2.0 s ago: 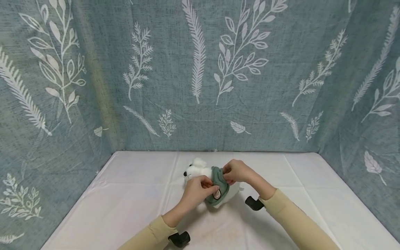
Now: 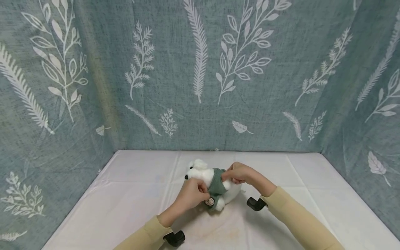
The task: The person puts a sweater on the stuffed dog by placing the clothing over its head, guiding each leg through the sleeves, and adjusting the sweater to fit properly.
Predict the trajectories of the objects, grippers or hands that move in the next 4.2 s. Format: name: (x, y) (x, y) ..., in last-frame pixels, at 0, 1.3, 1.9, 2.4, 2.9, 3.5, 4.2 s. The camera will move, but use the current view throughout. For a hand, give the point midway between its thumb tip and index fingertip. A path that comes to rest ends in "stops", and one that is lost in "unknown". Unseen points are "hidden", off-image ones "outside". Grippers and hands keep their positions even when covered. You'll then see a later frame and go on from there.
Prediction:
white stuffed dog: (211, 179) (221, 187) (221, 186) (219, 184) (219, 183) (219, 179) (222, 174)
green dog sweater: (216, 186) (212, 185) (211, 183) (211, 181) (210, 181) (214, 177) (221, 167)
left hand: (199, 193) (206, 168) (196, 166) (199, 179) (194, 181) (199, 183) (204, 168)
right hand: (217, 178) (217, 176) (215, 175) (209, 164) (206, 168) (213, 167) (222, 168)

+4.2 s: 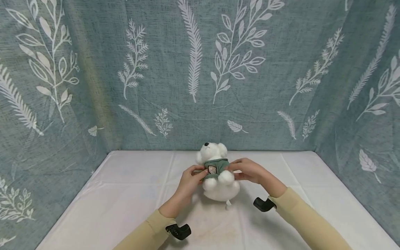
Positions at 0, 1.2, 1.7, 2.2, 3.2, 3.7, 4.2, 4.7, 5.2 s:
white stuffed dog: (217, 174) (218, 188) (219, 190) (219, 188) (221, 195) stops
green dog sweater: (216, 167) (222, 180) (223, 179) (216, 174) (214, 182) (216, 181) (220, 179) (223, 178) (225, 177)
left hand: (199, 168) (210, 175) (202, 168) (200, 176) (194, 177) (200, 177) (202, 173) (211, 179) (213, 177)
right hand: (217, 168) (222, 191) (229, 177) (217, 173) (219, 169) (218, 174) (231, 178) (229, 176) (228, 176)

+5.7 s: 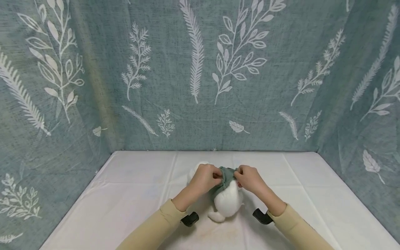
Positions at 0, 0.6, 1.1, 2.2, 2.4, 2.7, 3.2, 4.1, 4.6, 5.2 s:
green dog sweater: (226, 177) (225, 179) (228, 179) (220, 189) (221, 189) (221, 186) (221, 186) (221, 184) (223, 184) (218, 190)
right hand: (228, 174) (224, 174) (230, 179) (214, 179) (215, 178) (214, 177) (215, 181) (222, 186) (221, 186) (223, 189)

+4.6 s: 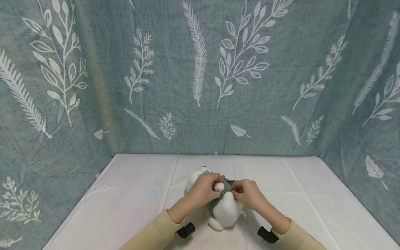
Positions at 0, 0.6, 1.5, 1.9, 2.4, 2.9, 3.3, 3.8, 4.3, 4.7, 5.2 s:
white stuffed dog: (223, 203) (223, 203) (224, 200) (224, 200) (223, 198) (218, 180) (219, 170) (221, 173) (221, 179) (218, 181) (218, 181)
green dog sweater: (225, 188) (220, 194) (222, 191) (217, 192) (218, 192) (226, 175) (225, 178) (223, 187) (222, 192) (222, 196) (222, 196)
left hand: (214, 186) (212, 183) (216, 180) (208, 178) (203, 187) (205, 178) (205, 177) (205, 177) (202, 181) (201, 185) (195, 160)
right hand: (223, 190) (225, 193) (229, 179) (224, 176) (222, 184) (222, 175) (222, 175) (225, 181) (224, 185) (224, 188) (219, 165)

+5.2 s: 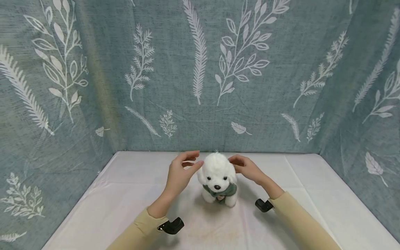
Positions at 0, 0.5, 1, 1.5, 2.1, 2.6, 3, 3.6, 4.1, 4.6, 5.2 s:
left hand: (195, 157) (211, 162) (200, 158) (199, 153) (210, 158) (209, 159) (208, 159) (208, 159) (208, 160) (208, 160) (203, 154)
right hand: (219, 162) (216, 161) (225, 170) (229, 179) (227, 181) (227, 188) (226, 190) (223, 196) (231, 182) (220, 174) (223, 167)

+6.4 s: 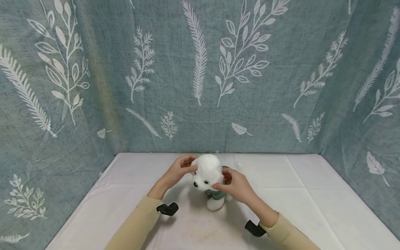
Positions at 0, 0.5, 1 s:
white stuffed dog: (210, 180) (219, 180) (223, 178)
green dog sweater: (216, 194) (225, 194) (224, 194)
left hand: (192, 162) (200, 168) (204, 169)
right hand: (207, 177) (221, 174) (222, 171)

